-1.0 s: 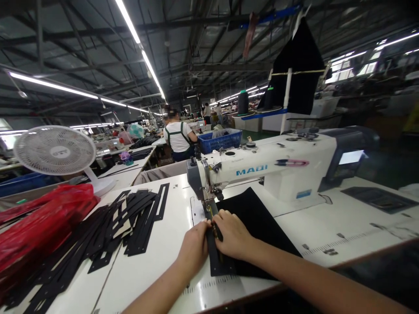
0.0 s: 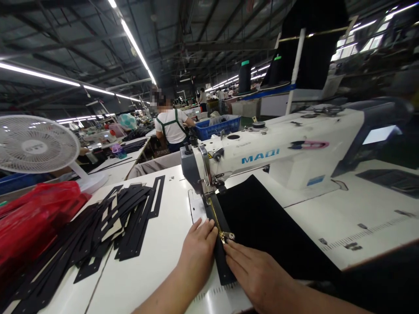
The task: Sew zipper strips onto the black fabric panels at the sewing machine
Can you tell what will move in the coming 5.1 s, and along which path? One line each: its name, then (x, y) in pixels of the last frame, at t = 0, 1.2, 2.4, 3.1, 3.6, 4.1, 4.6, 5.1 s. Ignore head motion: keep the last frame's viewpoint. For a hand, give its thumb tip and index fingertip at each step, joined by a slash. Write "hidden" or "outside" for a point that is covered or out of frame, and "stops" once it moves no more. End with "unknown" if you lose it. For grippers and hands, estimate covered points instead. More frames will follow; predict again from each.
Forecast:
black fabric panel with zipper and strip: (262, 229) (251, 198) (244, 195) (240, 198) (244, 197) (243, 195) (242, 191) (240, 190)
left hand: (210, 238)/(221, 229) (205, 230)/(215, 213) (201, 222)/(211, 214) (210, 224)/(216, 230) (208, 226)/(214, 228) (207, 222)/(215, 221) (207, 210)/(211, 212) (205, 213)/(210, 211)
right hand: (234, 268)/(221, 258) (218, 207)/(217, 207) (223, 207)/(213, 204) (264, 189)/(267, 193) (221, 225)/(210, 221) (222, 223)/(213, 217) (216, 210)/(209, 211) (216, 206)/(209, 209)

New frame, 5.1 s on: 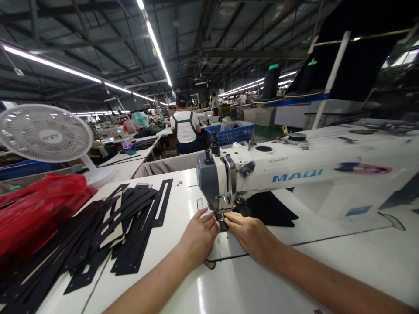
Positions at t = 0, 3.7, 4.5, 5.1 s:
black fabric panel with zipper and strip: (262, 210) (290, 276) (287, 274) (284, 267)
left hand: (217, 230)/(222, 229) (225, 252)/(234, 242) (221, 227)/(223, 228) (221, 225)/(222, 227)
right hand: (231, 225)/(222, 227) (238, 212)/(236, 212) (236, 224)/(223, 220) (234, 222)/(223, 221)

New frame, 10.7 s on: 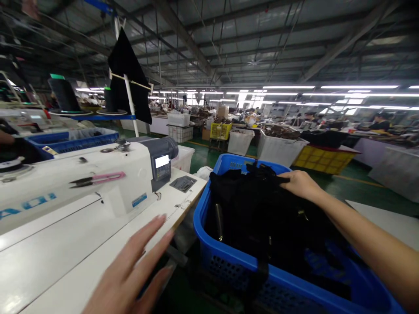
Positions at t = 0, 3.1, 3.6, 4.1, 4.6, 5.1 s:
bunch of black zippered panels: (259, 205) (191, 201) (174, 215) (193, 219) (191, 223) (186, 229)
left hand: (185, 257)/(190, 224) (141, 208)/(138, 225) unknown
right hand: (281, 184)/(272, 182) (197, 188)/(196, 184) (182, 186)/(180, 184) unknown

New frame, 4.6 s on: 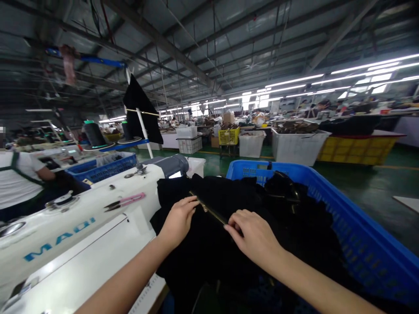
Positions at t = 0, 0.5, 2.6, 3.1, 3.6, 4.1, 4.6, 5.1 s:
bunch of black zippered panels: (209, 235) (205, 243) (176, 231) stops
left hand: (193, 210)/(202, 205) (177, 234)/(189, 230) unknown
right hand: (231, 224)/(234, 229) (216, 211)/(217, 214) outside (105, 275)/(116, 282) (118, 261)/(128, 256) outside outside outside

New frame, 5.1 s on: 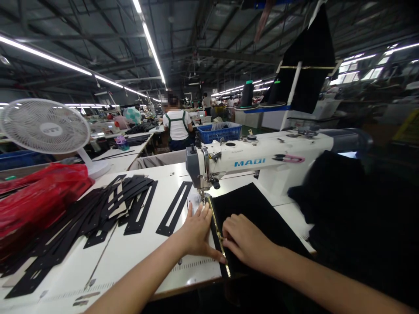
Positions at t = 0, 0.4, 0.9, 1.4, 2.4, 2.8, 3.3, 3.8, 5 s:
black fabric panel with gold zipper: (255, 229) (253, 228) (252, 230) (254, 236) (253, 237) (253, 232) (253, 223) (251, 224) (245, 218)
black slotted zipper strip: (175, 208) (175, 208) (172, 238) (179, 252) (216, 243) (216, 239) (210, 226) stops
left hand: (226, 262)/(213, 210) (202, 252)/(195, 205) (175, 299)/(179, 247) (175, 286)/(179, 242) (201, 219)/(211, 212) (204, 219)/(214, 211) (204, 220)/(212, 207) (202, 221)/(214, 212) (203, 214)/(211, 206)
right hand: (223, 243)/(227, 243) (216, 216)/(210, 201) (214, 208)/(208, 200) (222, 220)/(215, 207) (220, 226)/(210, 212) (219, 224)/(210, 209) (215, 221)/(208, 203) (218, 226)/(211, 209) (213, 220)/(206, 207)

